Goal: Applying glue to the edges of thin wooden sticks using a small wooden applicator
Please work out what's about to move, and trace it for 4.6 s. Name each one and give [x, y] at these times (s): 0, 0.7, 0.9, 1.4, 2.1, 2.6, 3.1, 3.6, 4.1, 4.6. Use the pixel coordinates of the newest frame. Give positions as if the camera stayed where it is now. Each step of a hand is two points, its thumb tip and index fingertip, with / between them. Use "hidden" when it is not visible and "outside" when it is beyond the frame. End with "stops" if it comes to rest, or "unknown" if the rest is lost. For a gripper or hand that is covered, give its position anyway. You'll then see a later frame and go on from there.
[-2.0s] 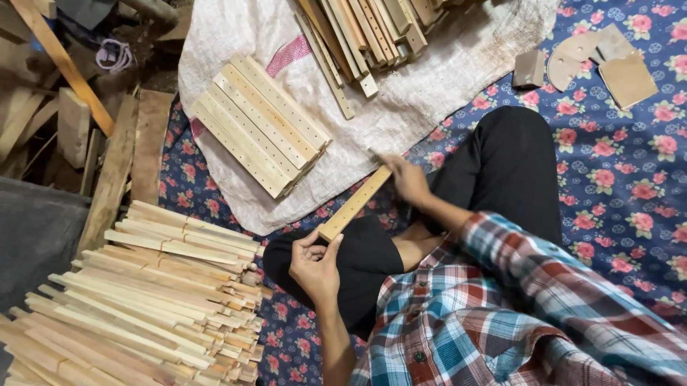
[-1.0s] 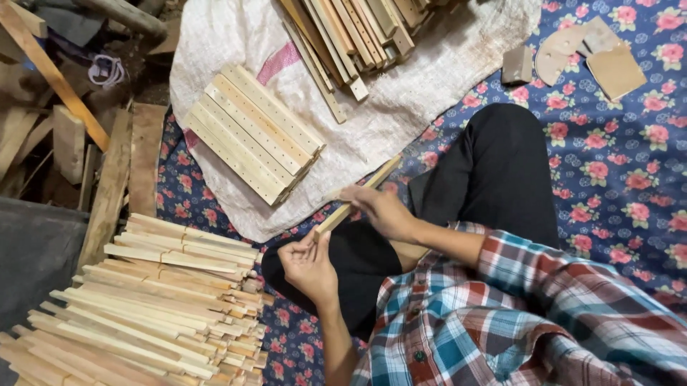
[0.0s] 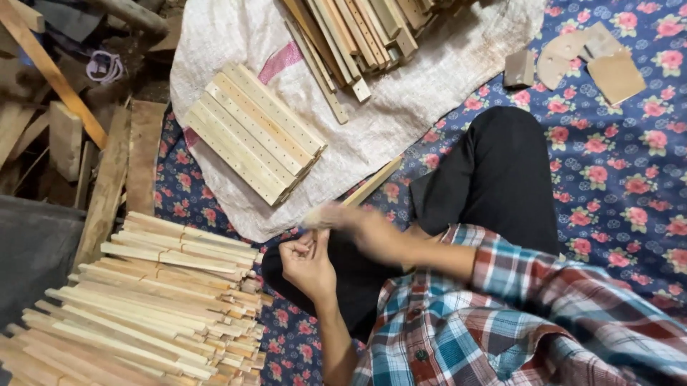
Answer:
half-round sandpaper piece with holes: [320, 217] [379, 155] [342, 196] [369, 182] [406, 140] [375, 225] [309, 146] [272, 107] stops
thin wooden stick with drilled holes: [359, 196] [356, 197] [358, 194] [356, 198] [355, 199] [375, 203] [315, 121] [280, 89] [280, 88] [273, 94]
left hand: [327, 229]/[308, 249] [326, 231]/[310, 250] [323, 230]/[306, 250] [323, 230]/[307, 249] [325, 242]/[299, 227] [345, 259]/[342, 236] [343, 182]/[320, 168] [309, 134]/[287, 118] [306, 143]/[298, 131] [296, 149]/[288, 138]
right hand: [343, 226]/[329, 226] [388, 162]/[388, 162] [360, 208]/[352, 205] [376, 191]/[356, 183] [411, 147]/[411, 145] [389, 220]/[377, 225] [312, 139]/[317, 148] [275, 100]/[277, 107] [275, 102]/[278, 110] [280, 104]/[281, 115]

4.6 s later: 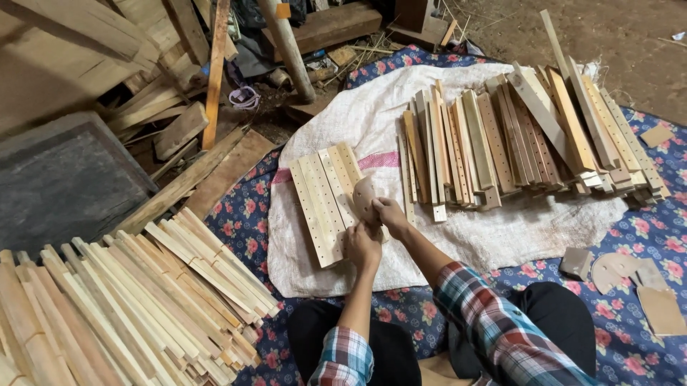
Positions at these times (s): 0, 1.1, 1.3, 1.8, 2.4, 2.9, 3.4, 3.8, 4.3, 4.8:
half-round sandpaper piece with holes: [365, 200] [490, 186] [484, 196] [439, 285] [423, 254] [422, 250] [416, 251] [431, 250] [415, 259] [416, 260]
thin wooden stick with drilled holes: hidden hidden [472, 158] [423, 292] [413, 270] [416, 262] [427, 264] stops
left hand: [372, 237]/[368, 225] [475, 190]/[473, 191] [463, 193]/[460, 200] [400, 299]/[403, 289] [381, 243]/[392, 233] [370, 237]/[381, 228] [377, 240]/[394, 231] [380, 241]/[389, 231] [373, 243]/[382, 235] [371, 247]/[378, 238]
right hand: [372, 198]/[368, 206] [499, 193]/[490, 193] [494, 202]/[487, 199] [456, 294]/[442, 289] [429, 267]/[425, 260] [428, 263]/[419, 259] [423, 264]/[414, 263] [439, 262]/[431, 262] [430, 281]/[420, 266] [429, 283]/[417, 261]

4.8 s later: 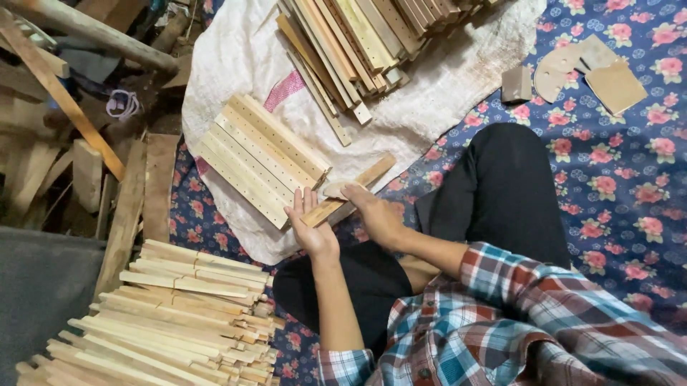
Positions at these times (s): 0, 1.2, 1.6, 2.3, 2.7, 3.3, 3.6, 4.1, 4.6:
half-round sandpaper piece with holes: [338, 190] [359, 175] [350, 182] [377, 151] [349, 178] [322, 186] [379, 154] [380, 151] [366, 161]
right hand: [359, 204]/[341, 190] [371, 191]/[355, 175] [371, 191]/[357, 177] [388, 162]/[382, 155] [367, 196]/[348, 175] [337, 200]/[328, 199] [388, 165]/[383, 158] [389, 162]/[385, 153] [373, 171]/[364, 164]

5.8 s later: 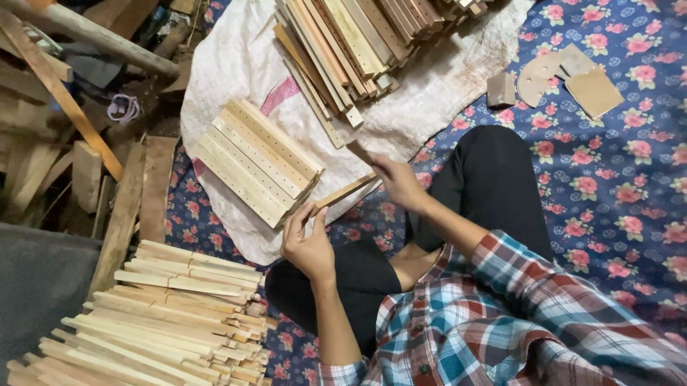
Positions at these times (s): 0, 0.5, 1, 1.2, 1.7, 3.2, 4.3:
half-round sandpaper piece with holes: [362, 153] [337, 190] [321, 198] [351, 179] [322, 201] [379, 168] [373, 173]
left hand: [328, 209]/[312, 202] [327, 206]/[311, 206] [323, 209]/[308, 208] [322, 206]/[307, 206] [320, 210]/[304, 209] stops
right hand: [371, 169]/[366, 162] [362, 217]/[334, 192] [336, 233]/[325, 200] [366, 193]/[347, 179] [335, 217]/[315, 205] [391, 186]/[377, 169] [384, 186]/[370, 172]

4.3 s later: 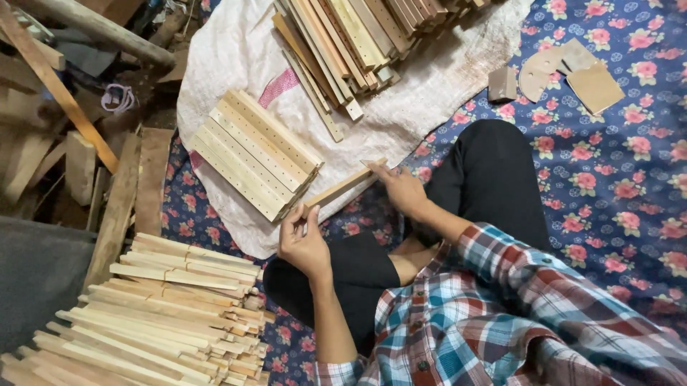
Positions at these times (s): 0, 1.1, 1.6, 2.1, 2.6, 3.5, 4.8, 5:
half-round sandpaper piece with holes: [374, 166] [337, 191] [362, 166] [346, 197] [341, 208] [345, 188] [382, 170] [360, 188]
thin wooden stick with drilled holes: [345, 186] [344, 188] [338, 196] [347, 197] stops
left hand: [319, 206]/[303, 206] [316, 210]/[303, 212] [319, 216]/[298, 211] [332, 228]/[308, 223] [333, 230]/[303, 243] [332, 226]/[304, 239] [328, 230]/[302, 243] [326, 230]/[299, 243]
right hand: [385, 179]/[370, 166] [352, 216]/[336, 194] [374, 176]/[360, 166] [357, 206]/[345, 196] [354, 210]/[344, 204] [352, 196]/[346, 191] [380, 173]/[380, 174] [363, 192]/[357, 189]

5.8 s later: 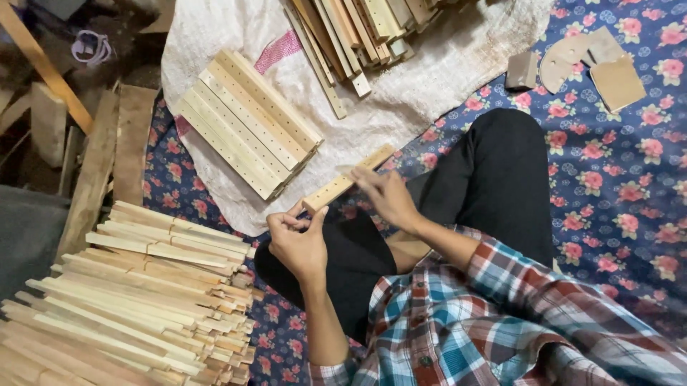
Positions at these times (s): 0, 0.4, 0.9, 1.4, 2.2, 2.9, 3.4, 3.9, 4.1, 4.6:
half-round sandpaper piece with holes: [348, 172] [324, 190] [361, 165] [384, 142] [368, 154] [344, 176] [334, 192] [393, 192] [373, 198] [257, 153]
thin wooden stick with drilled holes: [348, 178] [349, 177] [345, 180] [353, 179] [359, 175] [359, 176] [356, 178] [350, 188] [353, 187] [225, 150]
left hand: [324, 212]/[296, 224] [329, 209]/[299, 222] [324, 208]/[293, 203] [325, 207]/[302, 208] [329, 206]/[305, 219] [326, 207]/[304, 220] [324, 210]/[302, 222] [326, 229]/[319, 214] [323, 239]/[324, 225] [270, 207]/[247, 191]
right hand: [358, 183]/[351, 177] [336, 202]/[328, 197] [361, 175]/[358, 168] [390, 145]/[385, 143] [376, 164]/[368, 154] [357, 191]/[346, 177] [350, 210]/[336, 194] [392, 191]/[390, 198] [372, 209]/[368, 215] [265, 182]/[269, 168]

